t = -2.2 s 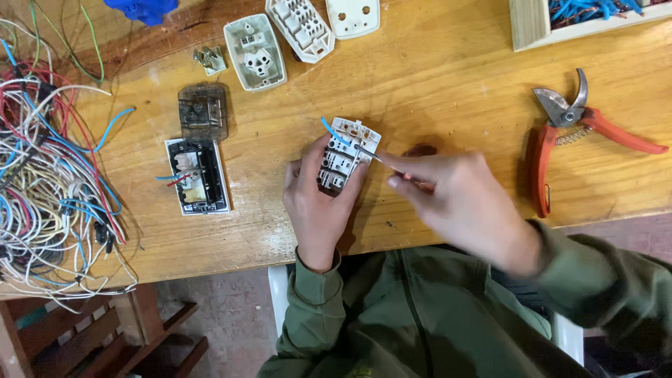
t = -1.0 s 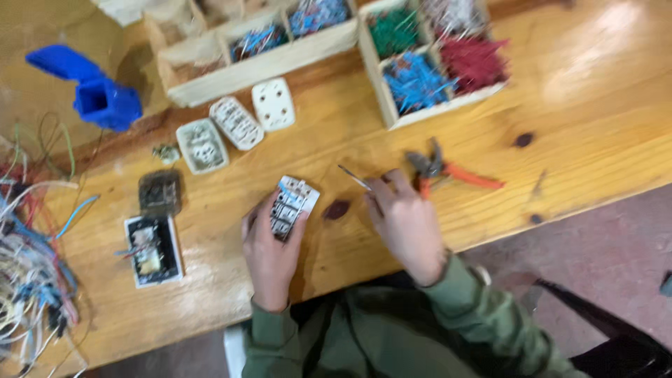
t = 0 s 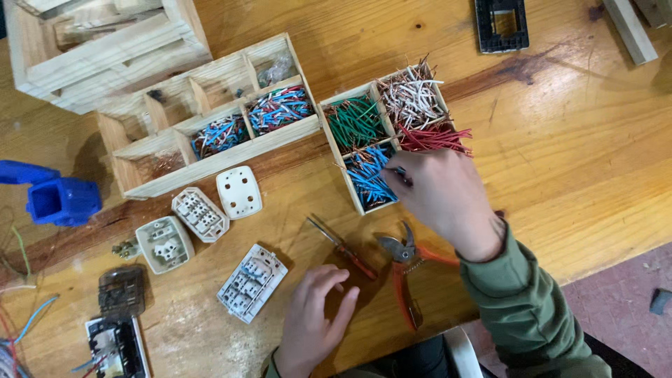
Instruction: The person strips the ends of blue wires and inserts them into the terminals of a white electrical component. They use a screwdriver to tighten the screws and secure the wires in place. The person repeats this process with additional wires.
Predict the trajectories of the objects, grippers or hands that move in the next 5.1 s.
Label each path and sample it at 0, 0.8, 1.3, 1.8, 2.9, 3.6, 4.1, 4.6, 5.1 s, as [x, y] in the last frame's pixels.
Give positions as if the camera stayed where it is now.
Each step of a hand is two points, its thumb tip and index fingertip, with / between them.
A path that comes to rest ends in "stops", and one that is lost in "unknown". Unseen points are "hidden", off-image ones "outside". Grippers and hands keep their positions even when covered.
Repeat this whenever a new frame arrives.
white electrical terminal module: [252, 282] [252, 282] [249, 278] [255, 285] [256, 287] [256, 288] [262, 286] stops
orange-handled screwdriver: [342, 248] [342, 248] [342, 248] [342, 248] [342, 248] [342, 248] [342, 248] [338, 250] [303, 327]
short blue wire: [253, 269] [253, 269] [251, 274] [266, 278] [269, 277] [271, 276] [259, 274] [247, 270] [236, 268]
short blue wire: hidden hidden [287, 306] [278, 292] [273, 296] [259, 295] [246, 302] [244, 294] [229, 288]
left hand: [356, 294]/[345, 272] [326, 333]/[326, 314] [248, 309]/[212, 294] [252, 313]/[216, 300] [253, 314]/[218, 300] [253, 315]/[218, 303] [257, 314]/[220, 305] [266, 310]/[233, 296] [260, 307]/[231, 295]
right hand: [386, 169]/[392, 176] [389, 157]/[399, 170] [281, 313]/[274, 305] [266, 297]/[269, 292] [259, 298]/[267, 300] [253, 300]/[252, 298] [246, 307]/[245, 304] [337, 271]/[343, 266] [298, 343]/[305, 336]

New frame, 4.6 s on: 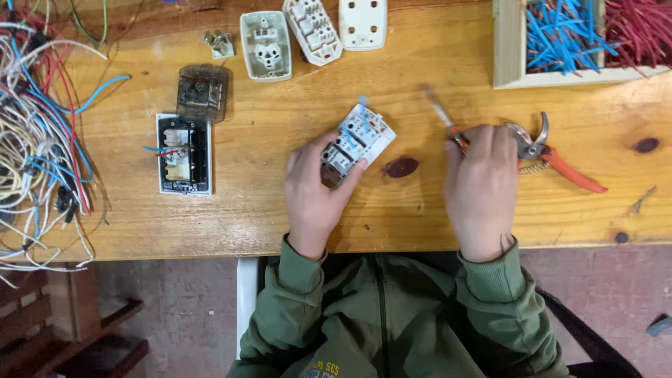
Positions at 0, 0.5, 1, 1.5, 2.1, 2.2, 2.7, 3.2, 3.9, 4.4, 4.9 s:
white electrical terminal module: [357, 145] [360, 140] [362, 140] [362, 142] [360, 138] [361, 138] [359, 138] [359, 138] [368, 135] stops
orange-handled screwdriver: [453, 130] [404, 190] [399, 183] [392, 179] [399, 172] [399, 177] [402, 172] [403, 184] [394, 183] [393, 189] [389, 191]
short blue wire: [361, 108] [350, 101] [353, 104] [358, 111] [347, 100] [349, 102] [344, 101] [347, 104] [366, 112] [362, 114] [360, 113]
short blue wire: [346, 136] [333, 124] [336, 127] [340, 130] [330, 121] [332, 122] [326, 121] [329, 122] [348, 133] [345, 135] [342, 132]
left hand: [363, 162]/[335, 134] [358, 158]/[332, 133] [358, 159]/[335, 134] [360, 163]/[337, 138] [360, 159]/[331, 133] [360, 159]/[331, 134] [358, 157]/[331, 133] [359, 158]/[331, 135] [352, 140]/[352, 137] [347, 139]/[350, 138] [345, 138]/[350, 137]
right hand: [452, 147]/[469, 140] [405, 197]/[413, 194] [395, 191]/[410, 165] [395, 188]/[388, 175] [410, 200]/[419, 180] [401, 202]/[432, 187] [424, 198]/[432, 178] [408, 210]/[448, 185] [407, 203]/[418, 188] [405, 201]/[430, 187] [403, 207]/[410, 206]

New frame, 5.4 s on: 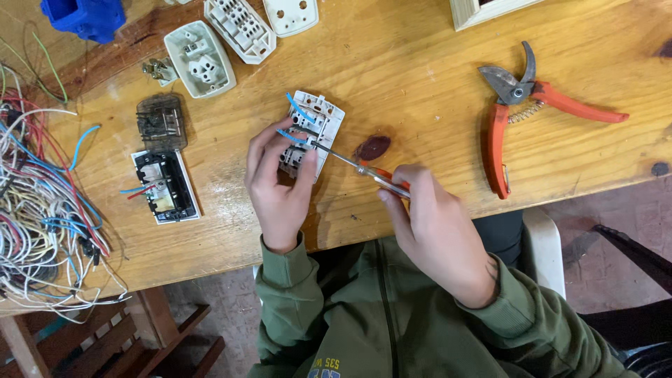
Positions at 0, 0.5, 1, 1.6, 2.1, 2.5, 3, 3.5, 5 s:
orange-handled screwdriver: [368, 171] [361, 169] [361, 173] [356, 171] [349, 168] [341, 170] [363, 170] [325, 157] [323, 156]
short blue wire: [298, 107] [285, 106] [285, 106] [283, 107] [284, 108] [282, 106] [292, 108] stops
short blue wire: [292, 138] [277, 136] [278, 134] [277, 135] [277, 136] [275, 134] [283, 137] stops
left hand: [309, 148]/[305, 137] [306, 150]/[296, 138] [308, 152]/[296, 138] [309, 152]/[295, 138] [310, 153]/[294, 141] [309, 152]/[292, 140] [312, 156]/[297, 142] [310, 155]/[296, 143] [315, 159]/[298, 150]
right hand: [386, 197]/[401, 183] [382, 197]/[384, 187] [376, 192]/[398, 173] [362, 200]/[390, 168] [351, 176]/[356, 161] [355, 186]/[342, 160] [357, 163]/[345, 156] [380, 181]/[336, 156] [382, 186]/[334, 157]

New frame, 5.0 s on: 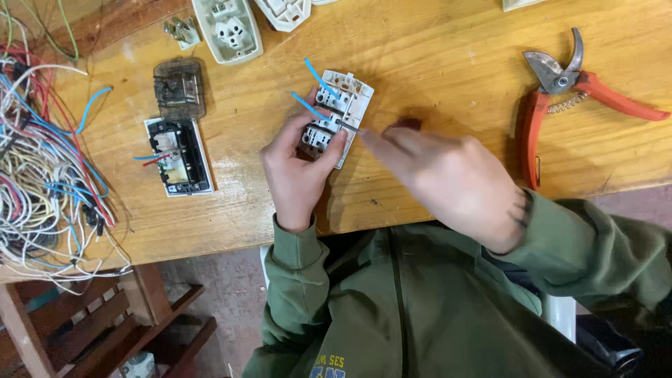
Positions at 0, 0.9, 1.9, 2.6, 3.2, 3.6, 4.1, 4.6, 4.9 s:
white electrical terminal module: [337, 117] [337, 118] [339, 116] [338, 114] [340, 109] [340, 99] [331, 93] stops
orange-handled screwdriver: [355, 129] [366, 136] [353, 128] [349, 127] [470, 103] [472, 75] stops
short blue wire: [319, 79] [318, 80] [320, 78] [319, 75] [341, 72] [341, 58] [331, 49] stops
short blue wire: [309, 106] [308, 109] [310, 105] [309, 103] [326, 98] [326, 86] [318, 77] stops
left hand: [342, 133]/[327, 122] [343, 137]/[327, 118] [344, 133]/[331, 120] [344, 136]/[329, 121] [342, 114]/[339, 109] [345, 100]/[336, 86] [423, 150]/[410, 132] [504, 86]/[499, 64] [520, 65]/[528, 55]
right hand: [413, 165]/[367, 131] [397, 144]/[364, 129] [397, 154]/[354, 128] [404, 157]/[355, 123] [472, 127]/[475, 100] [477, 95]/[485, 75] outside outside outside

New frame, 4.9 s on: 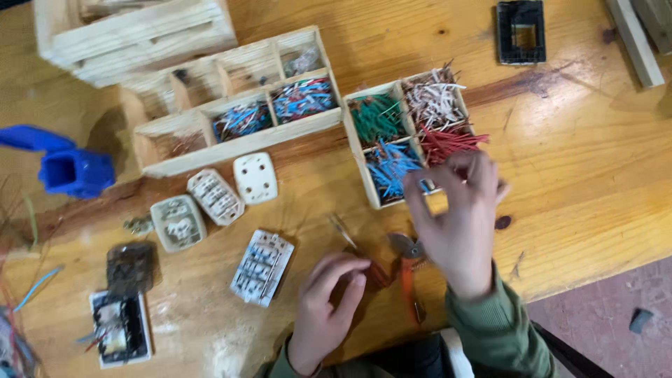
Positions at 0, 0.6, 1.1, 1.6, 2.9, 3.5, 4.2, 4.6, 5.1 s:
short blue wire: [421, 183] outside outside [290, 344] [288, 343] [288, 341] [289, 352] [302, 351] [297, 357]
left hand: [362, 275]/[368, 266] outside outside [287, 357]/[292, 346] [288, 349]/[291, 342] [287, 345]/[289, 340] [301, 348]/[301, 341] [297, 353]/[306, 365] [296, 361]/[300, 360]
right hand: [405, 179]/[410, 180] outside/[304, 359] outside/[287, 375] [297, 342]/[293, 338] [294, 339]/[290, 335] [292, 337]/[288, 336] [300, 345]/[288, 341] [308, 342]/[301, 350] [305, 346]/[299, 354]

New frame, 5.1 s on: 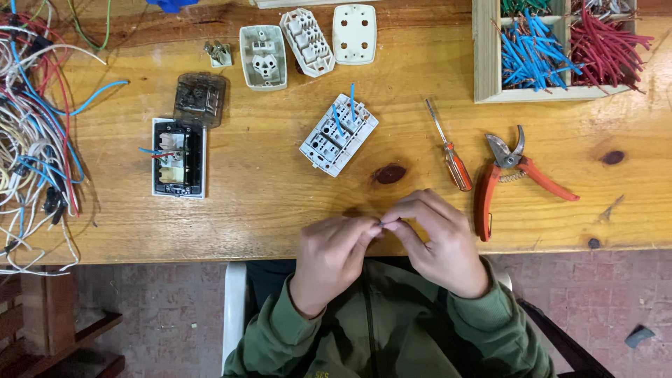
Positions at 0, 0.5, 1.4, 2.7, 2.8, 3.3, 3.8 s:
short blue wire: [379, 225] [377, 234] [389, 236] [386, 233] [386, 236] [378, 238] [379, 228]
left hand: [379, 227]/[382, 228] [398, 240]/[396, 228] [383, 234]/[390, 232] [381, 240]/[383, 244] [381, 239]/[385, 258] [394, 243]/[393, 226] [378, 225]/[383, 234]
right hand: [389, 217]/[384, 221] [401, 219]/[393, 219] [399, 222]/[404, 249] [395, 230]/[387, 230] [395, 232]/[384, 232] [402, 227]/[395, 226] [395, 222]/[411, 224]

